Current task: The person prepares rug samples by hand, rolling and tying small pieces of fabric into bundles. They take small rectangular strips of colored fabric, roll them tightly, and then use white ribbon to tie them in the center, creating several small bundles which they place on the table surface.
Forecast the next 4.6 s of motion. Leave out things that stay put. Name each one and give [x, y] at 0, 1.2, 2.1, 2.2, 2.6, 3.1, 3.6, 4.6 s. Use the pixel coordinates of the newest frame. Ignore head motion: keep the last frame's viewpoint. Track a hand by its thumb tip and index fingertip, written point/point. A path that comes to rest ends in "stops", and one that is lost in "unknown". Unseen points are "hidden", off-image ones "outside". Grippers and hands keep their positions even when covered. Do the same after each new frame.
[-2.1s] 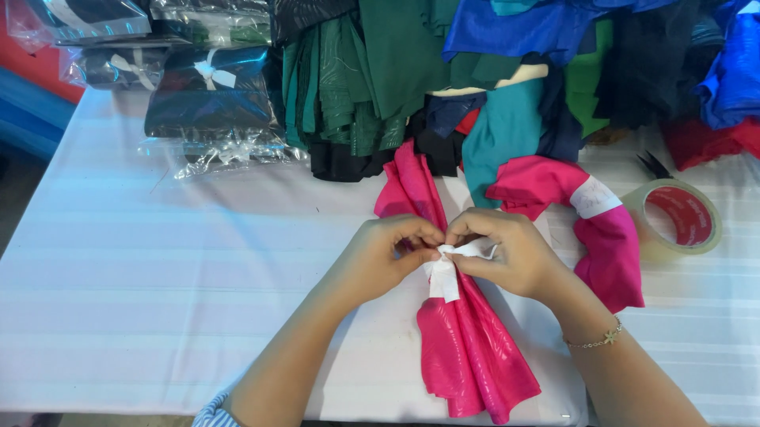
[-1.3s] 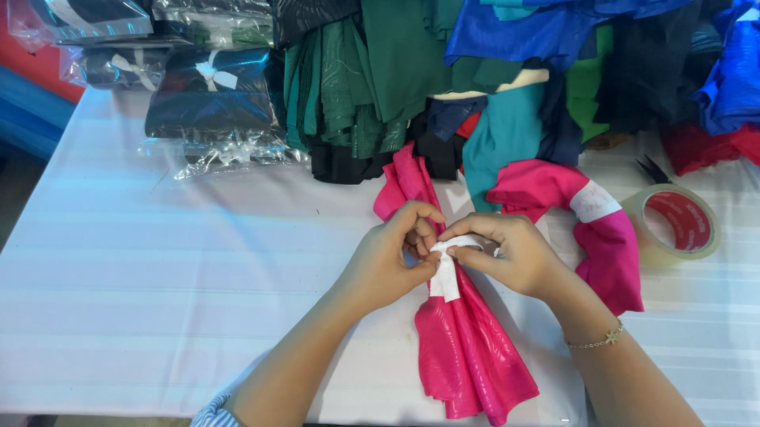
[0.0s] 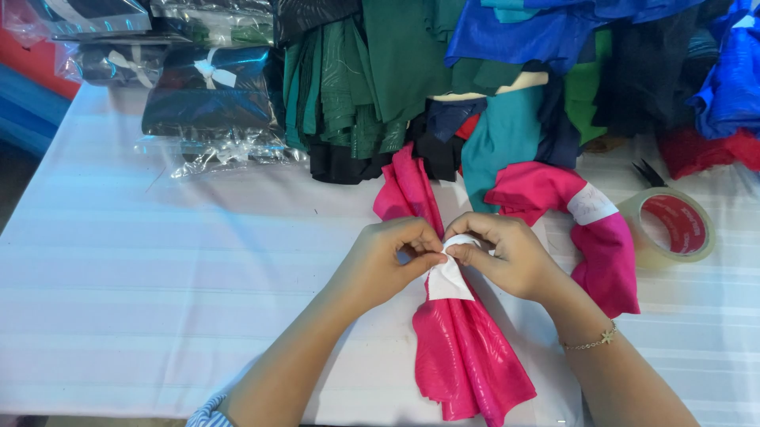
left hand: [441, 256]/[440, 250] [439, 264]/[440, 249] [445, 260]/[447, 238] [443, 259]/[445, 240] [439, 257]/[441, 238] [443, 253]/[448, 234] [434, 252]/[440, 247] [421, 242]/[417, 250]
right hand: [451, 247]/[447, 242] [447, 253]/[447, 255] [446, 252]/[457, 247] [446, 251]/[458, 246] [446, 254]/[448, 247] [446, 258]/[457, 247] [450, 255]/[456, 255] [472, 262]/[475, 259]

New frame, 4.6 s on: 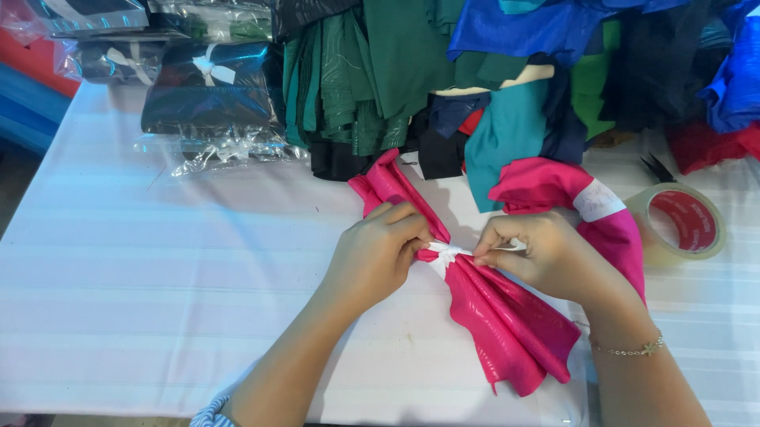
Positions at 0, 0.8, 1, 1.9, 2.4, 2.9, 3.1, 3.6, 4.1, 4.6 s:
left hand: [423, 240]/[420, 248] [430, 251]/[432, 243] [432, 251]/[435, 244] [437, 253]/[444, 249] [434, 244]/[428, 252] [422, 236]/[429, 247] [430, 245]/[430, 247] [445, 248]/[441, 244] [441, 248]/[436, 246] [443, 252]/[436, 248]
right hand: [475, 260]/[479, 257] [449, 263]/[447, 265] [453, 268]/[458, 270] [465, 261]/[461, 255] [477, 271]/[481, 275] [484, 280]/[485, 283] [471, 253]/[472, 252] [463, 264]/[460, 248] [450, 261]/[458, 257] [456, 268]/[462, 265]

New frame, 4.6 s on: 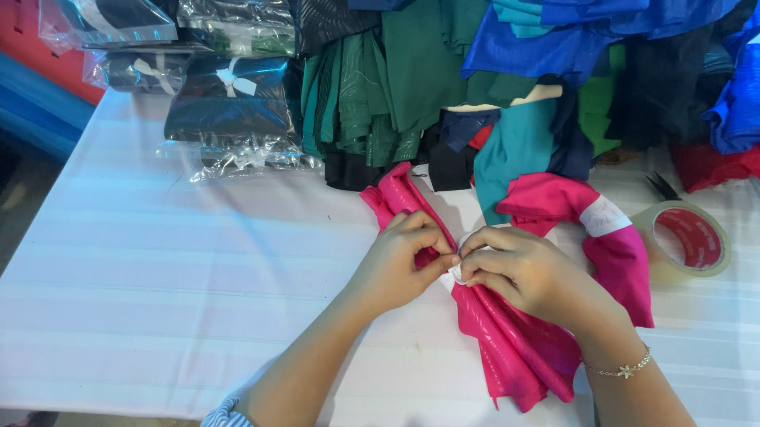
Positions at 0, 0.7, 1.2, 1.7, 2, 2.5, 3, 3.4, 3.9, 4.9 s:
shiny pink fabric bundle with white ribbon: [457, 275] [458, 274] [456, 276] [463, 277] [457, 273] [476, 253] [448, 239] [502, 235] [507, 233] [515, 222]
left hand: [451, 262]/[445, 258] [444, 259]/[439, 261] [437, 252]/[432, 252] [459, 279]/[460, 266] [418, 214]/[421, 215] [437, 228]/[436, 181] [381, 224]/[332, 158] [461, 266]/[439, 177] [458, 260]/[440, 185] [447, 236]/[407, 184]
right hand: [465, 278]/[471, 275] [473, 271]/[484, 275] [479, 280]/[487, 286] [493, 236]/[489, 206] [494, 235]/[489, 228] [462, 282]/[476, 230] [471, 272]/[449, 221] [516, 232]/[499, 189] [530, 219]/[487, 204] [549, 211]/[586, 209]

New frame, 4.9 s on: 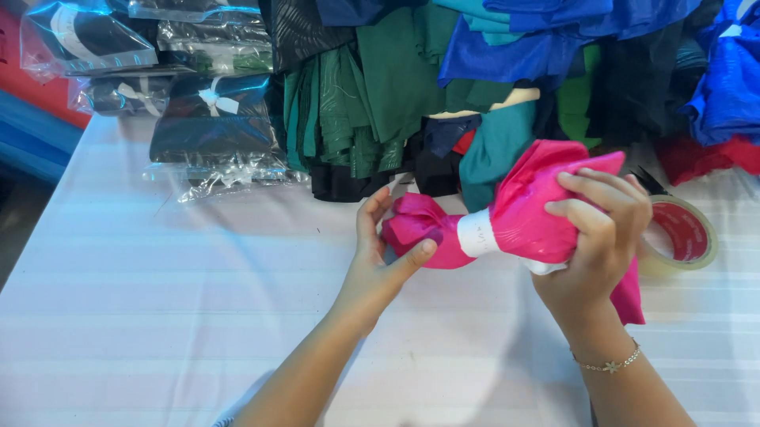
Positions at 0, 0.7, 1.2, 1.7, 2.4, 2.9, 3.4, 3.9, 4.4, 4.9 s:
shiny pink fabric bundle with white ribbon: [493, 225] [530, 256] [486, 242] [462, 231] [451, 240] [441, 237] [420, 234] [450, 250] [395, 224] [396, 236]
matte pink fabric bundle with white band: [626, 297] [626, 297] [626, 297] [626, 297] [626, 297] [626, 297] [584, 222] [591, 220] [574, 217] [584, 206]
left hand: [427, 243]/[389, 192] [452, 279]/[433, 202] [453, 276]/[447, 228] [445, 261]/[428, 227] [444, 266]/[426, 204] [434, 250]/[423, 222] [413, 233]/[399, 211] [449, 262]/[432, 201] [367, 197]/[324, 174] [349, 193]/[347, 184]
right hand: [525, 213]/[559, 209] [537, 231]/[609, 281] [514, 209]/[565, 198] [529, 253]/[504, 157] [494, 238]/[500, 186] [486, 231]/[480, 196] [584, 183]/[581, 175] [473, 233]/[472, 186] [546, 206]/[553, 179] [576, 199]/[590, 190]

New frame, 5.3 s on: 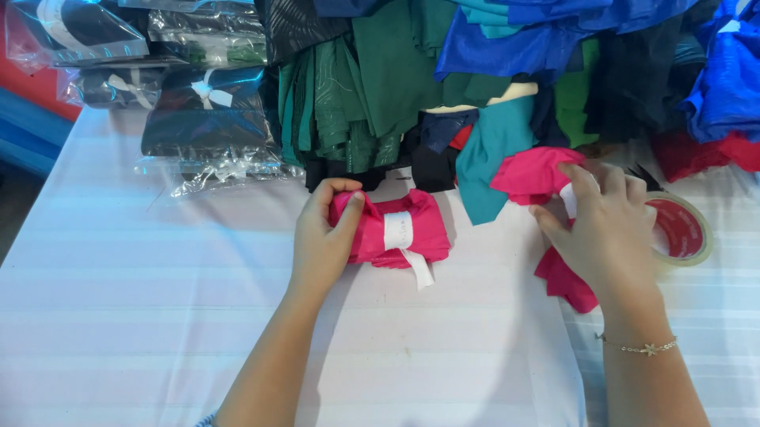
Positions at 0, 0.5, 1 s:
left hand: [359, 198]/[361, 193] [419, 246]/[423, 211] [427, 260]/[418, 201]
right hand: [537, 209]/[567, 166] [451, 246]/[448, 228] [557, 204]/[591, 158]

